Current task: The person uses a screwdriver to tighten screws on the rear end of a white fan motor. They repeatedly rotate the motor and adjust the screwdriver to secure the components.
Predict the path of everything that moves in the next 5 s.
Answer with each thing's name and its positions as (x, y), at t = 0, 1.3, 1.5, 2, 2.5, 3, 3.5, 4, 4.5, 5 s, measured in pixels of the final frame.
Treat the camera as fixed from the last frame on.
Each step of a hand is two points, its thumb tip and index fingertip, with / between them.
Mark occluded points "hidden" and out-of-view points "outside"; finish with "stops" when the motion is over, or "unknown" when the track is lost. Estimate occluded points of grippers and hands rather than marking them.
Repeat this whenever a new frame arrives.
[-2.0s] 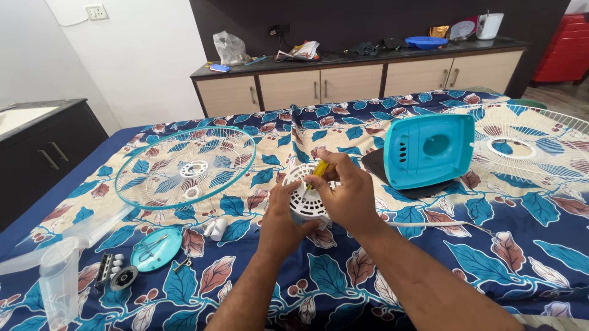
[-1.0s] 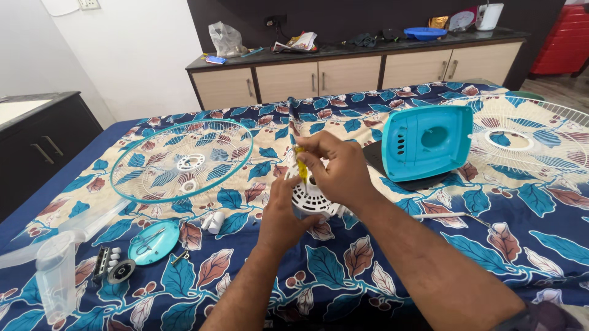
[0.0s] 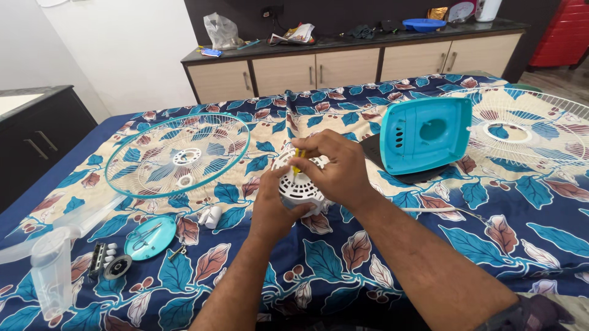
right hand: (293, 162)/(295, 144) (286, 153)/(289, 139) (282, 155)/(278, 138) (282, 157)/(291, 143) (277, 167)/(278, 145) (281, 159)/(284, 136) (281, 164)/(280, 144) (285, 158)/(278, 139) (282, 161)/(286, 133) (290, 156)/(295, 139)

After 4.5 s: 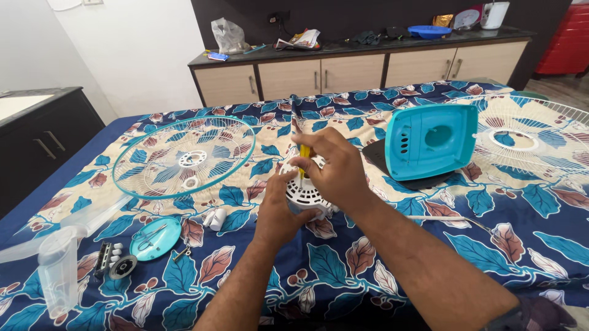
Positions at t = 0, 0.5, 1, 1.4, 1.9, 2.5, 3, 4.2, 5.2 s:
yellow-handled screwdriver: (304, 162) (304, 163) (304, 164) (300, 166) (324, 158) (360, 212) (351, 217) (357, 210) (362, 210)
left hand: (318, 214)/(295, 174) (318, 214)/(294, 174) (318, 215)/(297, 175) (319, 215)/(296, 176) (318, 213)/(295, 173) (323, 223)/(287, 181) (312, 226)/(274, 194) (315, 228)/(281, 204) (300, 219)/(281, 209)
right hand: (290, 164)/(295, 136) (298, 159)/(303, 143) (301, 159)/(300, 139) (292, 165)/(296, 150) (326, 157)/(336, 141) (347, 218)/(345, 196) (343, 218)/(340, 196) (354, 213)/(349, 197) (354, 213)/(351, 205)

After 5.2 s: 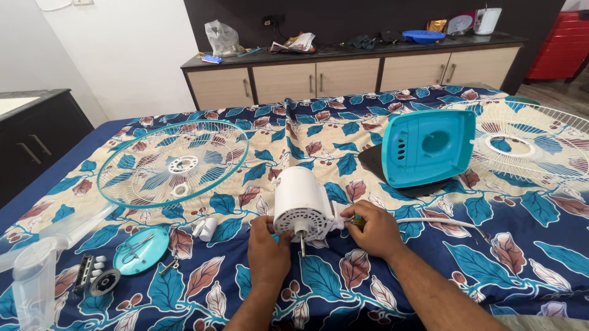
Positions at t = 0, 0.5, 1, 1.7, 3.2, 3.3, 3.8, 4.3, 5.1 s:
white fan motor: (302, 205) (299, 202) (300, 203) (301, 202) (300, 200) (303, 199) (308, 191) stops
yellow-handled screwdriver: (356, 222) (356, 219) (356, 220) (356, 219) hidden (311, 238) (326, 219) stops
small metal screw: hidden hidden hidden (243, 228) (278, 226) (277, 226) (288, 221) (299, 204) (289, 215)
left hand: (293, 232)/(273, 221) (289, 232)/(271, 230) (280, 241)/(272, 225) (251, 230)/(249, 224) (279, 230)/(277, 228) (276, 229)/(275, 228) (287, 222)/(284, 221) (302, 206)/(297, 203) (304, 204)/(298, 204)
right hand: (348, 224)/(344, 216) (349, 219)/(347, 211) (349, 220)/(348, 214) (349, 220)/(348, 216) (299, 242)/(299, 234) (307, 236)/(304, 226) (312, 215)/(324, 210) stops

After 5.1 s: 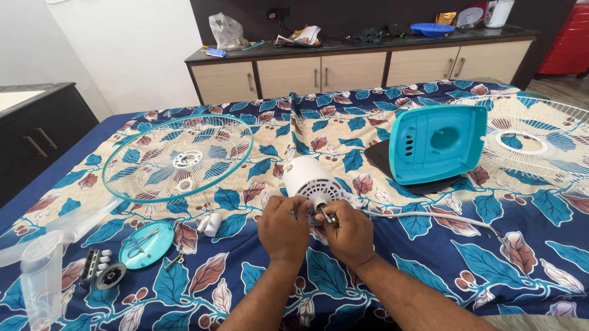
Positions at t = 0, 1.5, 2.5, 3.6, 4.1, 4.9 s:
white fan motor: (312, 187) (317, 183) (325, 189) stops
yellow-handled screwdriver: (332, 219) (341, 179) (374, 181) (348, 158) (327, 156) (326, 156)
left hand: (310, 202)/(303, 202) (309, 177)/(301, 166) (333, 220)/(300, 157) stops
right hand: (316, 215)/(329, 210) (323, 178)/(334, 176) (372, 172)/(375, 156) (335, 157)/(352, 148) (320, 160)/(323, 146) (330, 153)/(328, 140)

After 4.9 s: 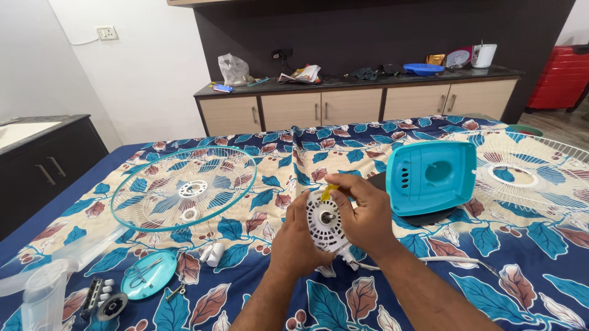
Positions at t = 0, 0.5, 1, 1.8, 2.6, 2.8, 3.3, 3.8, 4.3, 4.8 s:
right hand: (331, 191)/(329, 179) (335, 192)/(334, 181) (322, 202)/(331, 182) (325, 200)/(325, 183) (324, 201)/(326, 187) (325, 199)/(332, 185) (321, 201)/(331, 194) (324, 201)/(333, 193) (314, 207)/(322, 186) (328, 201)/(329, 185)

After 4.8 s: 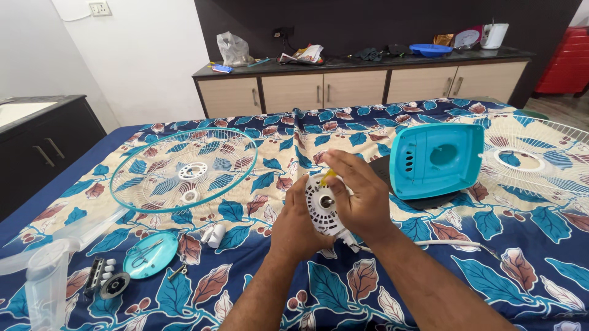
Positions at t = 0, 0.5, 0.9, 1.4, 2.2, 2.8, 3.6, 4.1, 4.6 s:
yellow-handled screwdriver: (328, 178) (325, 180) (328, 182) (318, 185) (327, 179) (322, 183) (326, 181) (327, 178) (320, 184)
right hand: (330, 182)/(331, 165) (328, 176)/(326, 162) (324, 183)/(331, 170) (323, 185)/(313, 167) (316, 184)/(321, 165) (320, 182)/(321, 167) (319, 183)/(326, 168) (318, 179)/(329, 165) (311, 188)/(320, 175)

